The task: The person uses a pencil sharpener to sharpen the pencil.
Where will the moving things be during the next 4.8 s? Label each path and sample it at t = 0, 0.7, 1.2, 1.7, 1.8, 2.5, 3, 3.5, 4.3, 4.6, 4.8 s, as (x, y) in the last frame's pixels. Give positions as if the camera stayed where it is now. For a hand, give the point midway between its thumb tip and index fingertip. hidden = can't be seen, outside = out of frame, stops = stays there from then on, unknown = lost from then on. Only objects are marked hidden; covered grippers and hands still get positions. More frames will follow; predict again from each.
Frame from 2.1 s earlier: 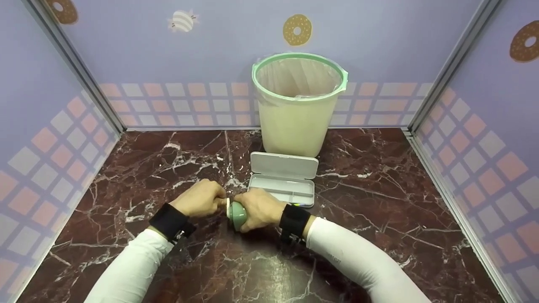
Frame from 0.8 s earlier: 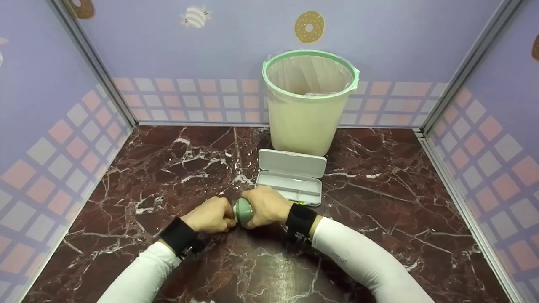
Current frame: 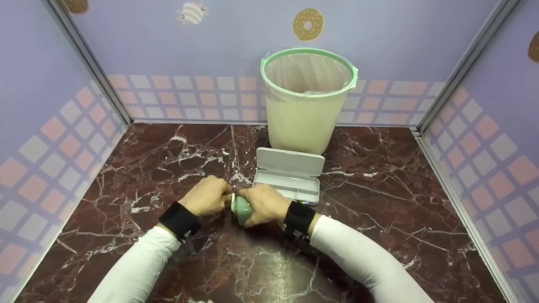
left hand: (223, 198) (221, 209) (218, 219) (220, 214) (220, 210) (221, 199) (217, 218) (222, 224) (218, 204) (220, 196) (220, 195)

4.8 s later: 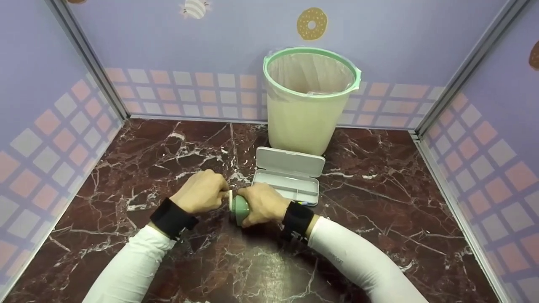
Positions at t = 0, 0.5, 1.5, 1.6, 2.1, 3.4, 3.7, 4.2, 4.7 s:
left hand: (220, 195) (217, 213) (223, 209) (225, 203) (221, 195) (220, 216) (220, 203) (218, 195) (218, 217)

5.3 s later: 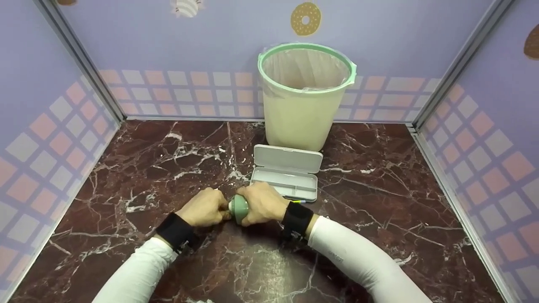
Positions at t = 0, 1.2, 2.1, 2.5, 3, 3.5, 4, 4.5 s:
left hand: (222, 214) (216, 220) (219, 196) (217, 223) (221, 203) (223, 199) (219, 220) (226, 204)

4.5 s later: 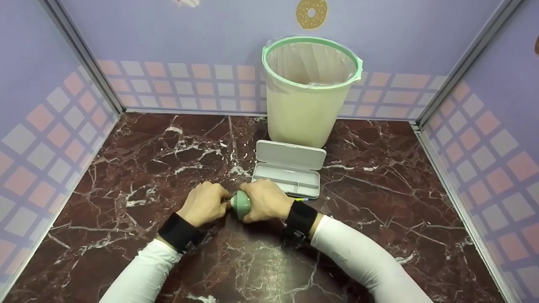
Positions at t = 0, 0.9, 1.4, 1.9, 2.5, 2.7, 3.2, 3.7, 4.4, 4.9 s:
green hand-crank pencil sharpener: (243, 204) (247, 205) (255, 202) stops
yellow-green pencil: (298, 199) (269, 200) (274, 200) (272, 200) (272, 201) (272, 200) (271, 201) (271, 202) (271, 201) (278, 201)
left hand: (227, 200) (229, 183) (253, 205) stops
right hand: (242, 206) (256, 197) (265, 203) (267, 202) (265, 202) (265, 202) (266, 202) (266, 202) (270, 202) (281, 203)

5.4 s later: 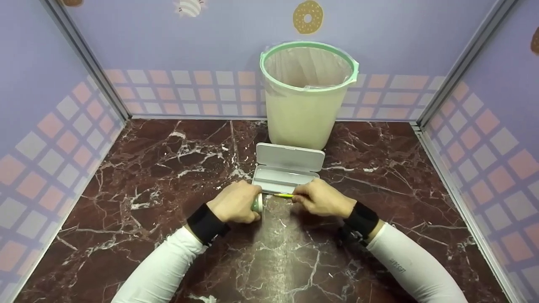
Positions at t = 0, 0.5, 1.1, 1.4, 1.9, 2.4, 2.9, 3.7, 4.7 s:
yellow-green pencil: (289, 196) (297, 184) (298, 176) (297, 170) (294, 165) (293, 164) (290, 163) (267, 161) (269, 163)
left hand: (253, 206) (252, 206) (252, 206) (253, 205) (264, 192) (281, 174) (273, 170) (250, 162) (254, 163)
right hand: (292, 197) (298, 186) (298, 177) (297, 171) (291, 164) (287, 162) (291, 161) (294, 171) (299, 175)

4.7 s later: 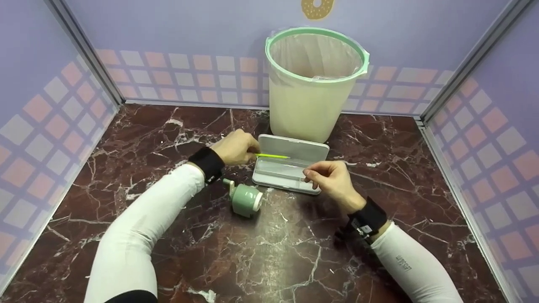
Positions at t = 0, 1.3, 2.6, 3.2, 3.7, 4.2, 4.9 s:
green hand-crank pencil sharpener: (246, 200) (246, 200) (246, 204) (247, 199) (248, 201) (260, 186) (275, 175)
yellow-green pencil: (271, 156) (291, 173) (286, 171) (286, 171) (286, 171) (286, 171) hidden
left hand: (255, 155) (277, 162) (249, 188) (246, 198) (249, 199) (263, 185) (280, 175)
right hand: (302, 169) (306, 174) (294, 186) (285, 194) (282, 198) (285, 196) (286, 184)

